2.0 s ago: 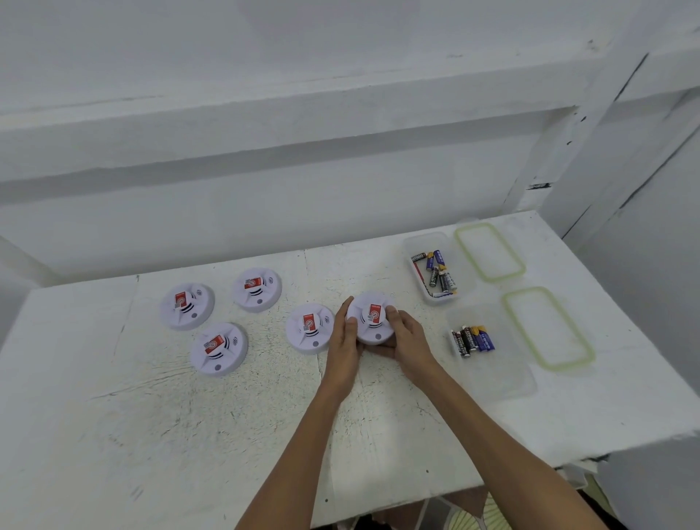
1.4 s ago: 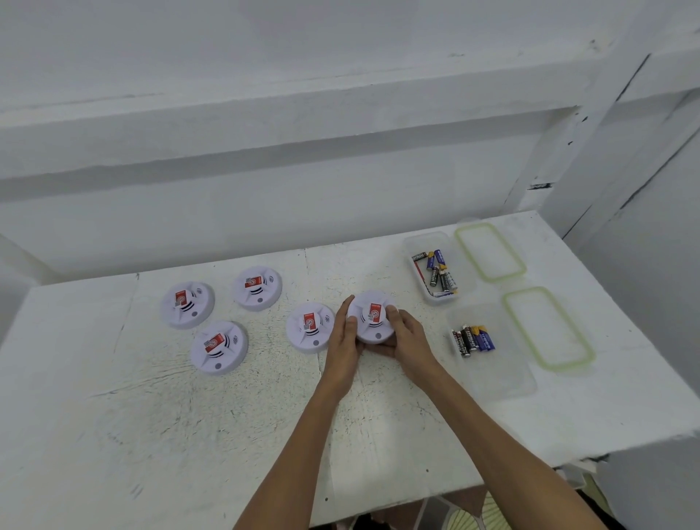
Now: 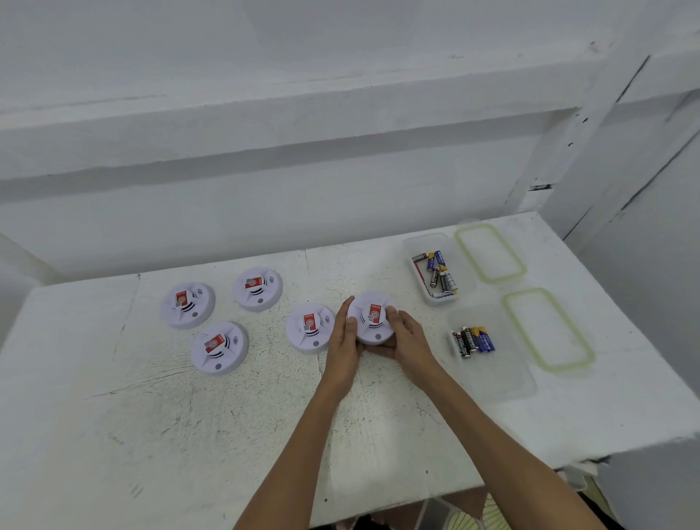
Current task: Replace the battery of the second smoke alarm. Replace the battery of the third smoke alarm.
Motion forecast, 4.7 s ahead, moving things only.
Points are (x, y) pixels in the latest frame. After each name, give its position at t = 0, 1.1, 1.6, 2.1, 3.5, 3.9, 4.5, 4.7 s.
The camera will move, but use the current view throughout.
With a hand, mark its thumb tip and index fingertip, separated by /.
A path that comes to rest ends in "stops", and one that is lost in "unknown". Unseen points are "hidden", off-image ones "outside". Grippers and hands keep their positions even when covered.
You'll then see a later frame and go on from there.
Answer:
white round smoke alarm: (372, 317) (372, 317) (372, 317) (366, 306) (318, 276) stops
left hand: (355, 314)/(353, 299) (353, 316)/(352, 299) (352, 316)/(351, 300) (363, 318)/(353, 290) (331, 295)/(310, 275) (307, 298)/(295, 278) (224, 363)/(195, 335) (227, 378)/(196, 347)
right hand: (388, 310)/(375, 315) (388, 310)/(375, 315) (387, 310)/(375, 315) (383, 297)/(367, 299) (333, 297)/(334, 275) (334, 288)/(335, 276) (240, 342)/(238, 328) (238, 351)/(241, 323)

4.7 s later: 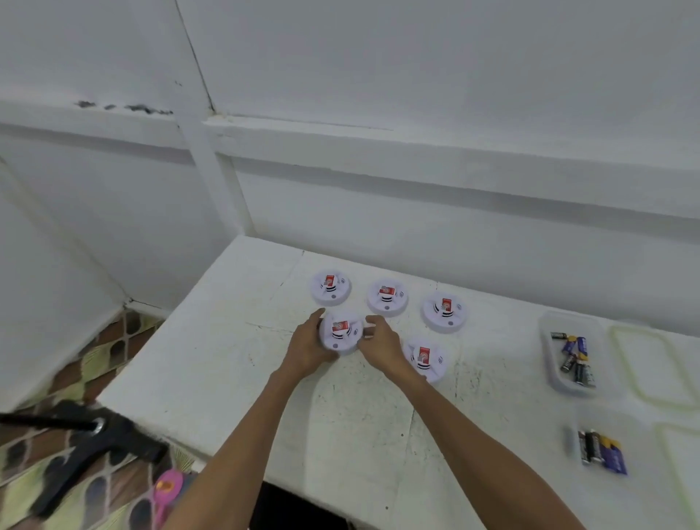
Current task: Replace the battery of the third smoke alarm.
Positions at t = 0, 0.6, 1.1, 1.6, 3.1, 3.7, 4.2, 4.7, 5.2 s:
white round smoke alarm: (340, 331) (418, 322) (486, 366) (493, 399) (488, 399) (482, 390) stops
white mounting plate: hidden (424, 315) (497, 353) (504, 386) (532, 369) (535, 367) (533, 376) stops
left hand: (342, 357)/(329, 322) (394, 313)/(401, 301) (502, 400)/(484, 348) (506, 425)/(482, 374) (499, 429)/(473, 370) (496, 427)/(457, 357) (494, 420)/(458, 356) (500, 427)/(463, 360) (498, 426)/(462, 357)
right hand: (359, 340)/(368, 320) (433, 325)/(440, 322) (504, 368)/(517, 365) (507, 406)/(525, 402) (527, 376)/(543, 366) (542, 388)/(541, 367) (534, 399)/(540, 376) (524, 408)/(529, 379) (516, 389)/(516, 377)

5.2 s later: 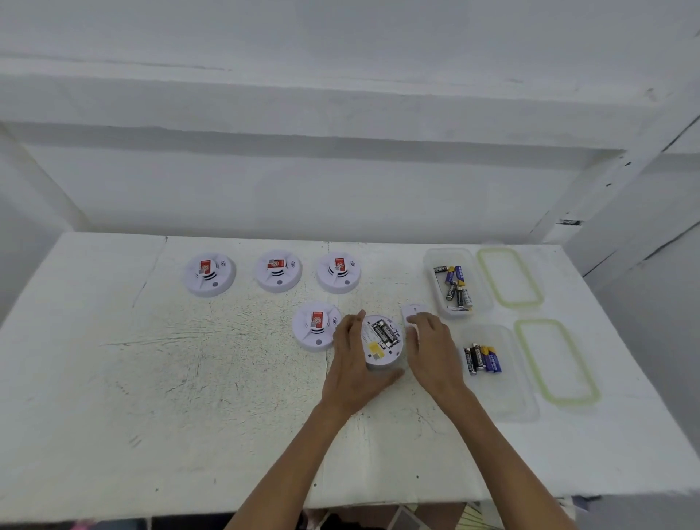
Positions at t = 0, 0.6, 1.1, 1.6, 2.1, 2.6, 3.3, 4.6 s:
white round smoke alarm: (381, 341) (383, 342) (387, 343) (398, 345) stops
black AA battery: (386, 331) (392, 338) (394, 342) (417, 333) (495, 339) (485, 339) hidden hidden
black AA battery: (382, 334) (386, 339) (390, 343) (402, 342) (403, 342) (404, 343) (413, 352) (415, 336)
left hand: (401, 368)/(360, 313) (399, 364)/(370, 320) (403, 364)/(383, 319) (414, 365)/(390, 321) (413, 368)/(382, 320) (414, 370)/(382, 320) (413, 365)/(381, 323) (413, 371)/(378, 325)
right hand: (411, 328)/(410, 317) (400, 328)/(396, 325) (393, 325)/(403, 329) (410, 325)/(412, 318) (478, 333)/(478, 333) (471, 332)/(468, 331) (408, 356)/(406, 346) (412, 340)/(404, 329)

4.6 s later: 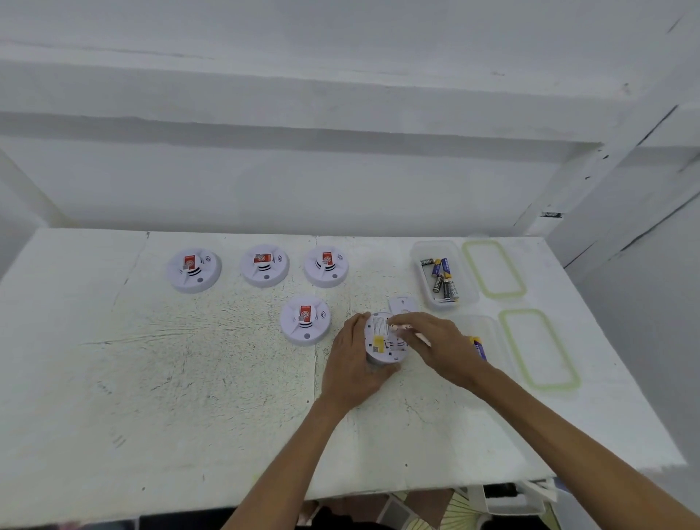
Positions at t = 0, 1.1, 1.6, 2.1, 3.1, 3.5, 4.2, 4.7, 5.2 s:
black AA battery: (402, 327) (455, 347) stops
dark AA battery: hidden hidden (438, 276) (441, 277) (402, 333) stops
right hand: (400, 331)/(391, 321) (470, 298)/(465, 301) (440, 288)/(437, 272) (436, 289)/(436, 276) (399, 336)/(396, 330) (398, 334)/(390, 320) (448, 283)/(440, 280) (443, 292)/(446, 280) (446, 277)/(450, 269)

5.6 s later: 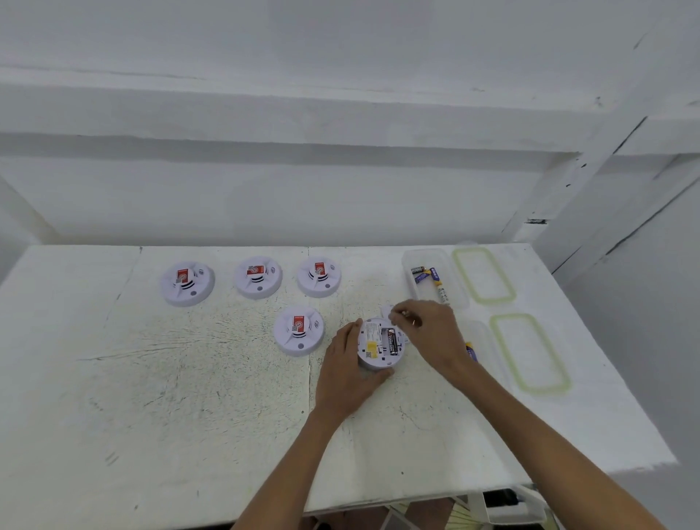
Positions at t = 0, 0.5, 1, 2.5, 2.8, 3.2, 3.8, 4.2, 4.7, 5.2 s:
white round smoke alarm: (381, 343) (378, 343) (378, 344) (351, 333) (355, 335) stops
white mounting plate: (390, 315) (390, 315) (390, 315) (381, 322) (356, 330) stops
dark AA battery: (393, 341) (390, 341) (389, 337) (365, 338) hidden hidden hidden hidden hidden hidden
dark AA battery: (408, 317) (385, 340) (383, 337) (360, 335) hidden hidden hidden hidden hidden hidden
left hand: (393, 369)/(358, 323) (392, 367)/(357, 323) (391, 366)/(357, 323) (377, 352)/(329, 316) (374, 355)/(329, 318) (372, 353)/(330, 318) (375, 354)/(340, 325) (375, 356)/(342, 327) (375, 354)/(344, 320) (375, 354)/(339, 325)
right hand: (392, 315)/(392, 315) (385, 351)/(384, 329) (379, 351)/(392, 332) (377, 338)/(392, 315) (358, 347)/(367, 311) (354, 346)/(371, 315) (358, 348)/(372, 316) (364, 353)/(377, 322) (368, 351)/(381, 328) (366, 354)/(383, 327)

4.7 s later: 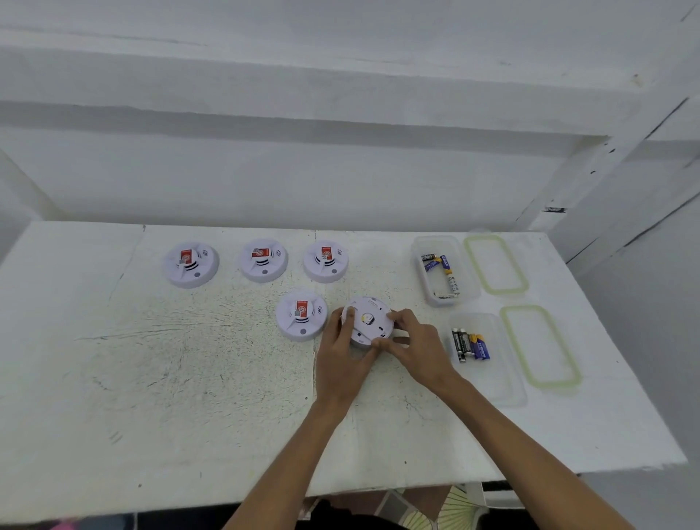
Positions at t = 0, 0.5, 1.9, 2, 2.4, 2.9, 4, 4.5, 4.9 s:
white round smoke alarm: (367, 322) (367, 322) (363, 320) (365, 320) (375, 313) (385, 317) (377, 316) (372, 317) (369, 314)
left hand: (381, 343)/(350, 308) (381, 343)/(345, 313) (369, 326)/(340, 310) (360, 323)/(341, 309) (362, 331)/(350, 306) (357, 331)/(350, 306) (377, 338)/(355, 323) (380, 337)/(356, 299) (373, 331)/(349, 295)
right hand: (375, 340)/(389, 317) (373, 343)/(391, 315) (383, 334)/(376, 312) (382, 329)/(381, 310) (396, 312)/(390, 307) (402, 294)/(402, 295) (393, 307)/(382, 302) (390, 318)/(379, 303) (385, 308)/(381, 296)

